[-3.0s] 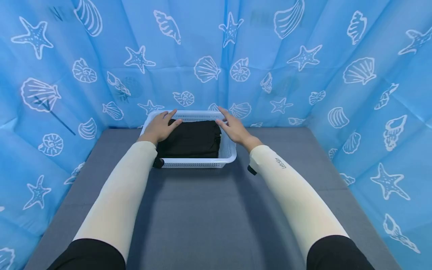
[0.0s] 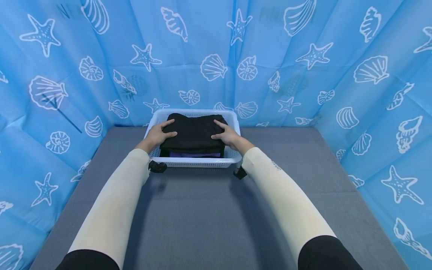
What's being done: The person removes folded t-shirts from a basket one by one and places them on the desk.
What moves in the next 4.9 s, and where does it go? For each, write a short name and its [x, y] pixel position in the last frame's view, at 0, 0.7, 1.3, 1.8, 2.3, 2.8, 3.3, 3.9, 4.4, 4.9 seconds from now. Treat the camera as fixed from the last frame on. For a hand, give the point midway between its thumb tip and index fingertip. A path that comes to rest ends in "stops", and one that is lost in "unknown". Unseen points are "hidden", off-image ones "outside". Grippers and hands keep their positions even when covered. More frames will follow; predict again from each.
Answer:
folded charcoal-black t-shirt: [194, 133] [197, 129] [214, 127] [227, 130] [236, 131] [246, 130] [255, 130] [269, 132] [277, 134] [282, 138]
right hand: [217, 128] [221, 122] [239, 121] [251, 124] [263, 125] [272, 124] [283, 125] [294, 126] [302, 127] [309, 132]

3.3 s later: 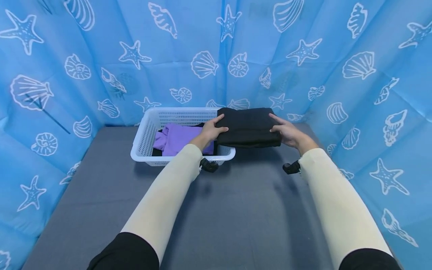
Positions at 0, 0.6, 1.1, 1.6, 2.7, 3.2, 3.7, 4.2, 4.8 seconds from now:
folded charcoal-black t-shirt: [248, 127] [261, 129] [269, 130] [274, 134] [265, 144] stops
left hand: [230, 120] [243, 122] [253, 125] [258, 129] [247, 142] [261, 133] [223, 116] [170, 123] [177, 132]
right hand: [275, 121] [286, 122] [293, 124] [300, 128] [291, 139] [292, 129] [247, 117] [215, 128] [211, 135]

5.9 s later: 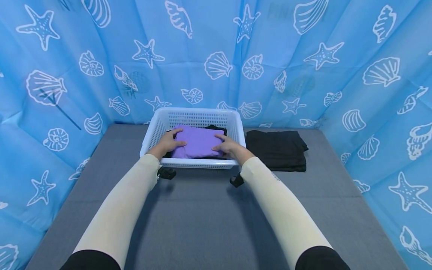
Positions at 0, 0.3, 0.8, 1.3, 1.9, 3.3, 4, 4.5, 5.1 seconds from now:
folded purple t-shirt: [197, 143] [197, 142] [197, 138] [200, 135] [211, 144] [236, 163] [260, 169] [282, 175] [308, 183]
left hand: [188, 135] [187, 134] [185, 129] [187, 126] [194, 136] [216, 155] [240, 161] [263, 168] [292, 177]
right hand: [218, 142] [219, 140] [220, 132] [225, 128] [236, 138] [262, 155] [286, 159] [307, 164] [333, 171]

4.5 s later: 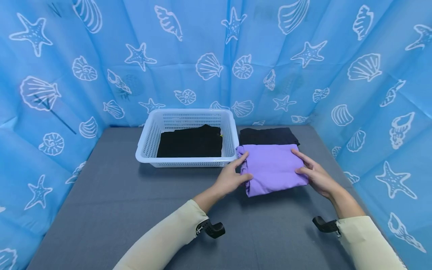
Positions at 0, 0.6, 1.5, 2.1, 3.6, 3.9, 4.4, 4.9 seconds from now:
folded purple t-shirt: [273, 170] [299, 176] [322, 180] [321, 182] [318, 179] stops
left hand: [255, 163] [283, 172] [307, 175] [306, 179] [171, 131] [172, 137] [177, 139] [176, 139]
right hand: [297, 158] [322, 164] [346, 171] [345, 175] [218, 137] [217, 139] [216, 141] [214, 142]

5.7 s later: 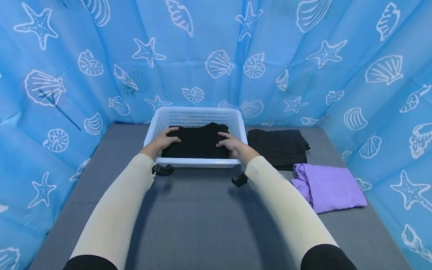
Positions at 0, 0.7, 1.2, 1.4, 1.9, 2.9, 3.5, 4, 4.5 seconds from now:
folded deep-black t-shirt: [196, 142] [198, 133] [212, 137] [220, 142] [244, 152] [269, 166] [281, 178] [284, 183] [276, 184]
left hand: [182, 133] [180, 123] [192, 128] [200, 133] [222, 144] [247, 161] [263, 171] [266, 176] [257, 176]
right hand: [222, 139] [226, 127] [243, 131] [251, 135] [274, 146] [298, 161] [310, 172] [311, 177] [304, 179]

